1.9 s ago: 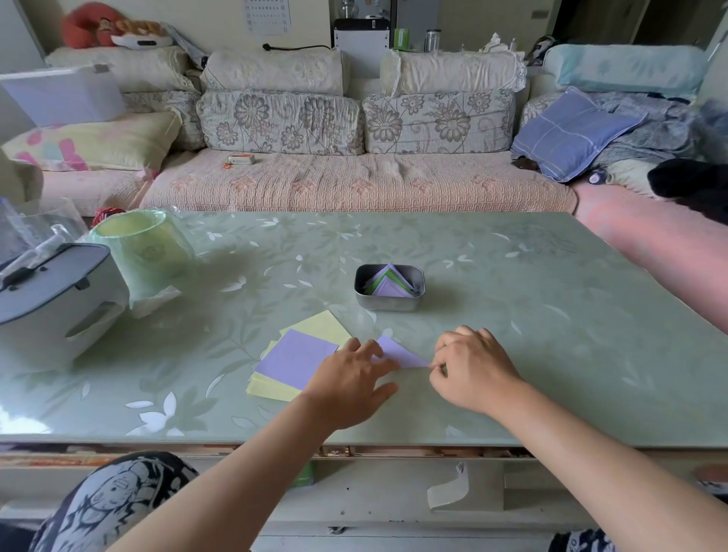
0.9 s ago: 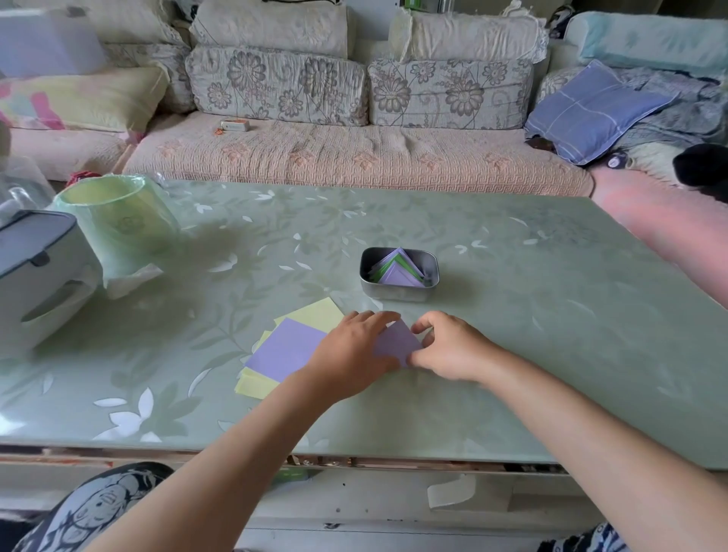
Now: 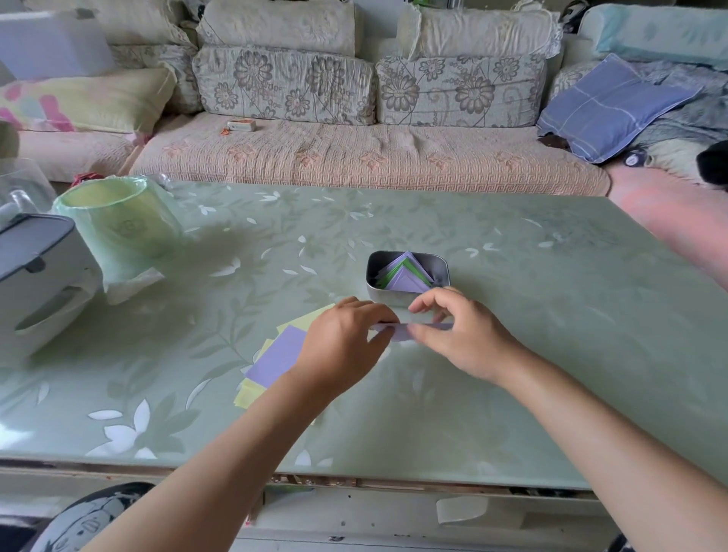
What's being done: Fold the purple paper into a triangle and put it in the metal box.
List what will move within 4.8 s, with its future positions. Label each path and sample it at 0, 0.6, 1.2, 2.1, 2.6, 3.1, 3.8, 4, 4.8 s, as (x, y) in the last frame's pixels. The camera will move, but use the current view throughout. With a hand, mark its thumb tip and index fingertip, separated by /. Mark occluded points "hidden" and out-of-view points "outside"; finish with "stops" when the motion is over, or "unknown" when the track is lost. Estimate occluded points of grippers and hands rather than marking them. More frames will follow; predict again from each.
purple paper folded into a triangle: (403, 331) (404, 347) (382, 340) (391, 342) (393, 330) (393, 336) (376, 309) (378, 312) (389, 318)
left hand: (389, 328)/(395, 327) (392, 325)/(396, 329) (370, 318)/(372, 327) (383, 329)/(382, 334) (332, 319)/(338, 322) (392, 320)/(394, 325) (360, 299)/(366, 307) (365, 305)/(371, 313) (389, 312)/(393, 314)
right hand: (408, 325)/(413, 315) (413, 327)/(413, 334) (422, 332)/(426, 334) (403, 326)/(401, 334) (419, 315)/(419, 323) (409, 319)/(409, 329) (405, 342)/(391, 303) (391, 331)/(391, 315) (403, 319)/(412, 327)

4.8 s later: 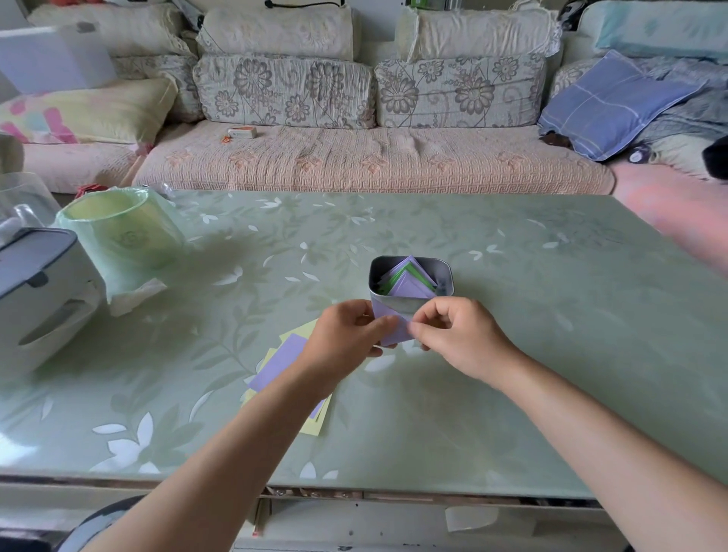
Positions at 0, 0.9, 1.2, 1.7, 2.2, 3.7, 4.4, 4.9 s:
purple paper folded into a triangle: (392, 326) (404, 328) (411, 334) (418, 363) (414, 371) (427, 369) stops
left hand: (393, 319)/(397, 321) (393, 317)/(391, 309) (391, 323)/(394, 317) (399, 354)/(401, 345) (393, 356)/(396, 357) (419, 388)/(439, 364) (407, 401)/(428, 383) (414, 394)/(429, 380)
right hand: (407, 326)/(416, 335) (408, 321)/(410, 326) (411, 324)/(417, 332) (413, 351)/(418, 356) (399, 360)/(413, 341) (446, 345)/(438, 346) (432, 358)/(436, 347) (432, 356)/(435, 344)

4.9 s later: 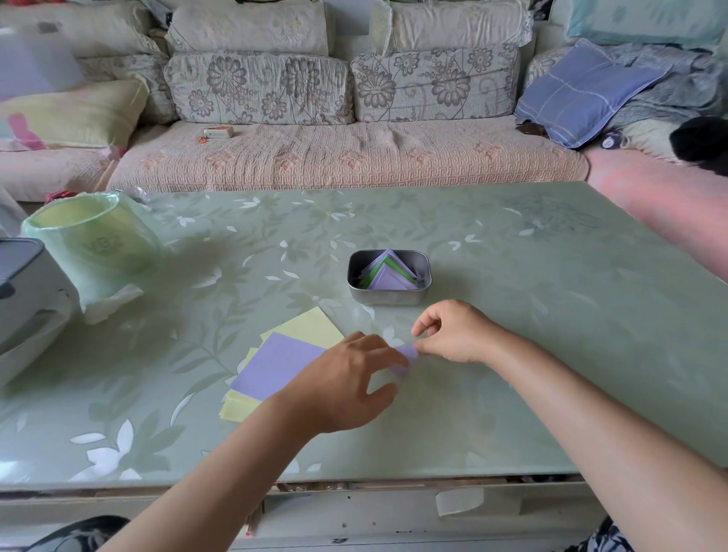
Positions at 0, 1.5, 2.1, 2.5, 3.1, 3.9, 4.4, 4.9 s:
purple paper folded into a triangle: (405, 356) (395, 343) (387, 353) (368, 329) (378, 345) (378, 331) (392, 341) (399, 334)
left hand: (394, 384)/(408, 369) (388, 337)/(388, 347) (381, 331)/(385, 338) (353, 315)/(359, 322) (379, 330)/(381, 333) (360, 309)/(362, 308) (379, 319)/(383, 329) (375, 324)/(379, 332)
right hand: (412, 346)/(414, 334) (398, 338)/(400, 339) (398, 332)/(400, 338) (413, 322)/(418, 328) (391, 325)/(394, 333) (402, 315)/(404, 325) (391, 315)/(394, 321) (399, 310)/(402, 321)

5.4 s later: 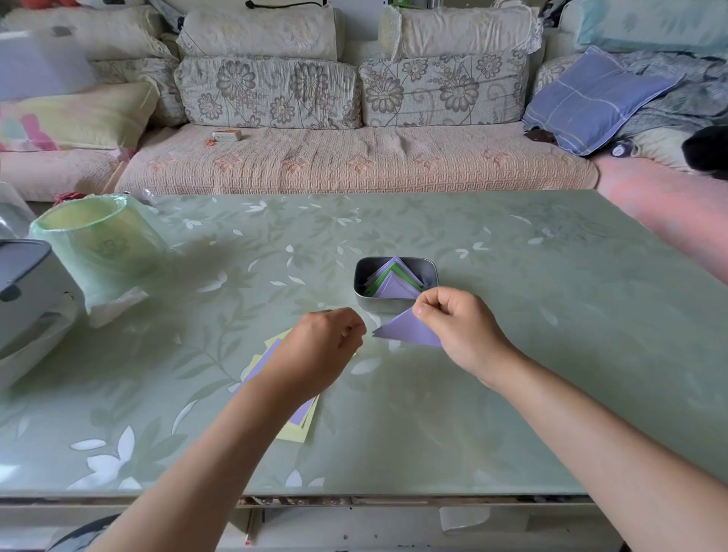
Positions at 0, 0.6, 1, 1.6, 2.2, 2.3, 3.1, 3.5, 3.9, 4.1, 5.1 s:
purple paper folded into a triangle: (408, 328) (397, 347) (383, 330) (394, 316) (398, 282) (397, 284) (385, 286) (391, 288) (396, 289) stops
purple square paper sheet: (278, 376) (278, 376) (278, 376) (278, 376) (278, 376) (278, 376) (278, 376) (278, 376) (241, 386) (237, 386) (291, 342)
left hand: (355, 329)/(361, 336) (383, 329)/(386, 336) (372, 311)/(373, 319) (394, 302)/(383, 305) (358, 291)/(346, 264) (366, 300)/(354, 271) (366, 304)/(358, 289) (338, 316)/(329, 276) (301, 415)/(287, 328) (301, 414)/(282, 329) (313, 319)/(311, 316)
right hand: (418, 306)/(419, 319) (400, 329)/(396, 336) (406, 328)/(406, 335) (398, 308)/(402, 312) (409, 273)/(411, 270) (407, 282)/(408, 280) (390, 285)/(412, 281) (358, 282)/(361, 273) (293, 384)/(310, 330) (294, 391)/(316, 341) (366, 321)/(380, 337)

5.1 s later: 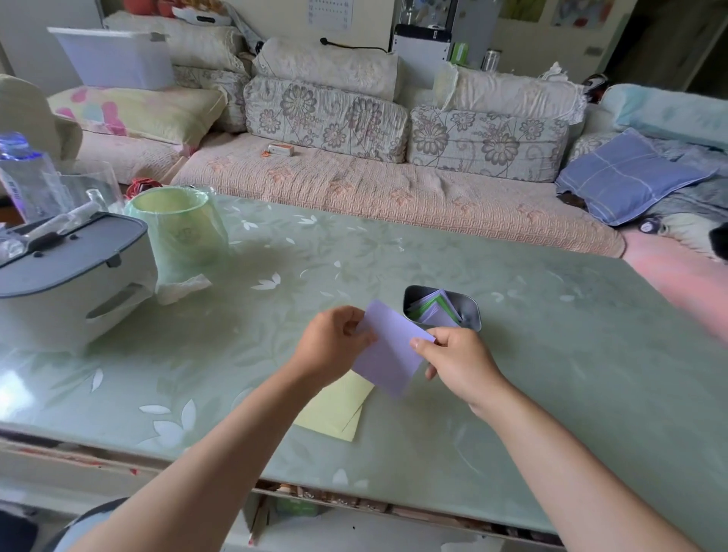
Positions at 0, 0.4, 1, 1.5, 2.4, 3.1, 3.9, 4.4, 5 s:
purple square paper sheet: (389, 347) (417, 345) (451, 351) (456, 352) (456, 354) (457, 351) (457, 353) (453, 382) (456, 381)
left hand: (372, 333)/(372, 329) (393, 330)/(392, 330) (420, 348)/(429, 356) (431, 351)/(434, 354) (431, 340)/(442, 335) (433, 339)/(439, 329) (431, 340)/(437, 333) (421, 371)/(425, 351) (440, 396)/(459, 392)
right hand: (419, 343)/(428, 361) (449, 373)/(417, 336) (440, 358)/(450, 369) (441, 357)/(450, 348) (446, 344)/(443, 358) (443, 342)/(433, 338) (442, 343)/(436, 350) (441, 366)/(443, 380) (437, 366)/(436, 354)

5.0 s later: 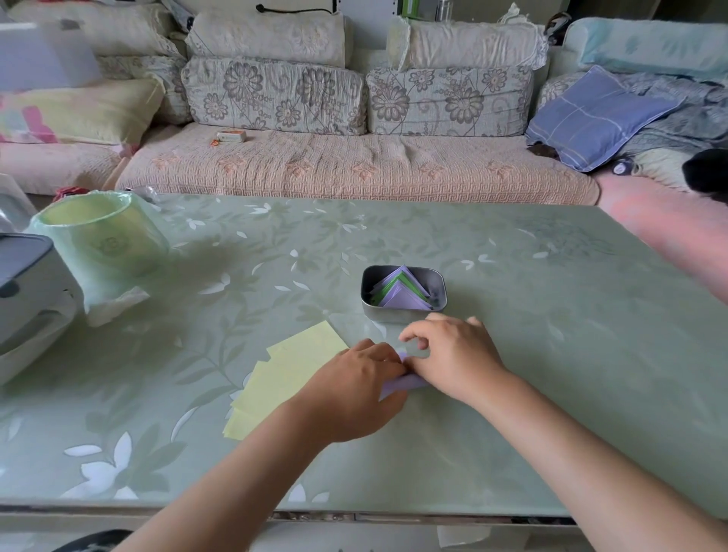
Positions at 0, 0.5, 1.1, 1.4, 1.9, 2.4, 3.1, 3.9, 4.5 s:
purple square paper sheet: (404, 374) (401, 371) (406, 370) (406, 372) (405, 380) (401, 380) (417, 378) (420, 381) (410, 373)
left hand: (403, 386)/(425, 377) (413, 418)/(413, 389) (414, 425)/(421, 390) (415, 427)/(428, 389) (383, 416)/(378, 414) (345, 414)/(354, 419) (403, 419)/(419, 386) (402, 391)/(413, 364) (394, 379)/(400, 333)
right hand: (401, 352)/(401, 338) (403, 362)/(401, 361) (421, 389)/(412, 389) (443, 404)/(434, 410) (437, 410)/(428, 406) (441, 421)/(414, 409) (456, 402)/(430, 394) (446, 396)/(437, 365) (428, 390)/(429, 366)

